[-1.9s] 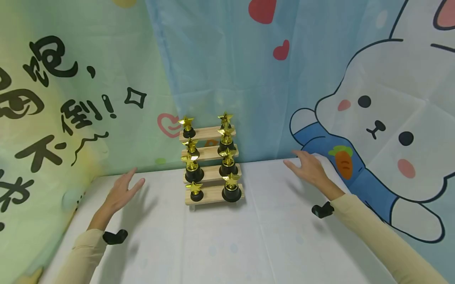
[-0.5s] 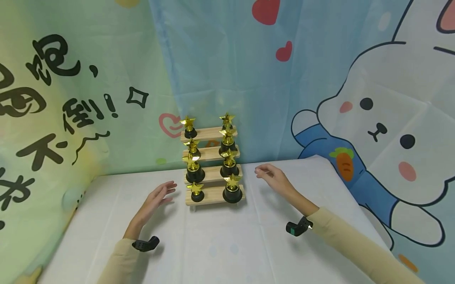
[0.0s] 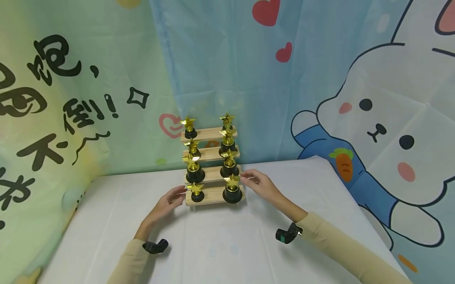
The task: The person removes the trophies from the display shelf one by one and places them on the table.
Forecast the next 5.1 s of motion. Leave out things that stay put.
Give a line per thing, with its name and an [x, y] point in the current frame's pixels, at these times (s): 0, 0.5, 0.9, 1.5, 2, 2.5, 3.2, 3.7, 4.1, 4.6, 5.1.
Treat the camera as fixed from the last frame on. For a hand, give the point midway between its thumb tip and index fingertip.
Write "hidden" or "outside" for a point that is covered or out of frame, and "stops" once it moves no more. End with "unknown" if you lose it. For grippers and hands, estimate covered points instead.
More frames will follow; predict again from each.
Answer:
large gold star trophy: [232, 189] [232, 189] [232, 189] [232, 189] [232, 190] [232, 189] [232, 190] [232, 190] [229, 194] [219, 205] [204, 217]
right hand: [250, 175] [243, 175] [243, 176] [243, 177] [243, 177] [243, 178] [243, 178] [242, 178] [240, 182] [231, 191] [214, 202]

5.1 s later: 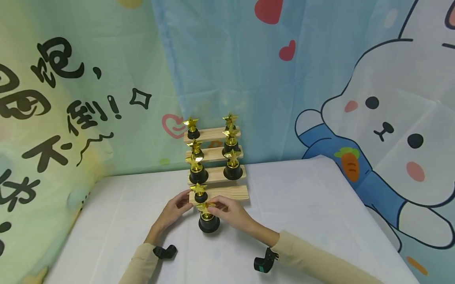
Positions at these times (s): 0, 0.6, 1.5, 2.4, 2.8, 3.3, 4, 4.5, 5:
large gold star trophy: [208, 218] [194, 228] stops
right hand: [218, 203] [203, 214] [202, 218] [216, 217] [220, 202] [215, 184] [211, 184] stops

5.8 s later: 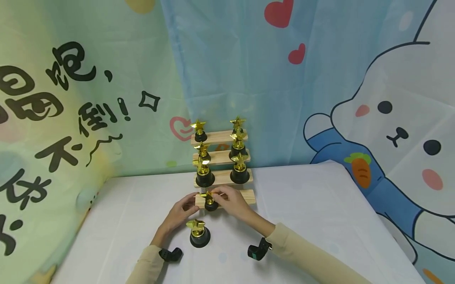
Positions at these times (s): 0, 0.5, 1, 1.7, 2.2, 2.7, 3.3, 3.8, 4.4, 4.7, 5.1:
small gold star trophy: [210, 201] [216, 211] [219, 225] [224, 233] stops
right hand: [222, 192] [227, 201] [230, 215] [234, 223] [235, 227] [235, 227] [240, 220] [256, 192] [258, 160] [254, 155] [251, 157]

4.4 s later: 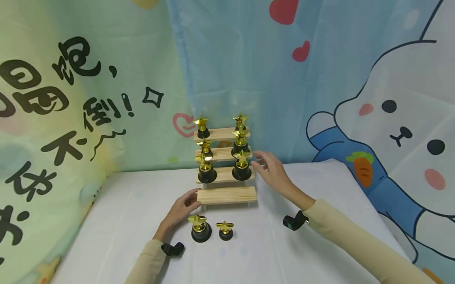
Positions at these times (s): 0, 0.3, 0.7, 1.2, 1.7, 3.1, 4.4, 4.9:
large gold star trophy: [241, 166] [241, 166] [241, 166] [241, 167] [242, 167] [243, 174] [250, 208] [253, 220]
right hand: [260, 158] [256, 152] [253, 154] [253, 155] [253, 156] [255, 164] [263, 196] [265, 209]

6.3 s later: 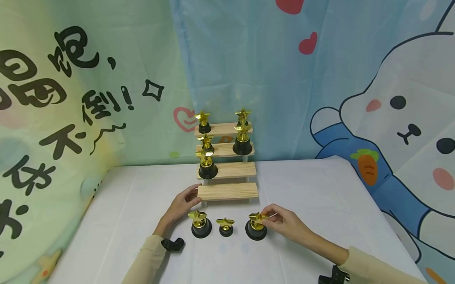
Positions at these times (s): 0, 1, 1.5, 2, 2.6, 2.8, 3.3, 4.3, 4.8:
right hand: [269, 215] [270, 217] [273, 218] [282, 197] [272, 180] [267, 176] [248, 164] [218, 152] [214, 154]

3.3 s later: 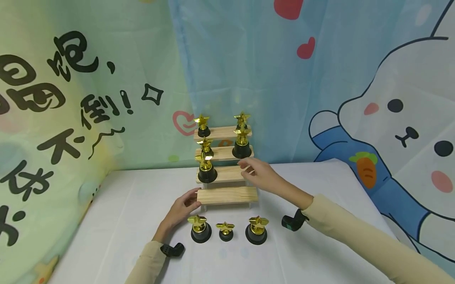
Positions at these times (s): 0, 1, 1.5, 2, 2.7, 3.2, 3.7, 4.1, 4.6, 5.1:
large gold star trophy: [206, 169] [206, 169] [206, 169] [207, 169] [209, 171] [211, 174] [213, 181] [223, 184] [237, 189] [256, 194]
right hand: [248, 168] [217, 156] [214, 157] [214, 159] [218, 159] [220, 163] [222, 170] [232, 173] [247, 177] [266, 182]

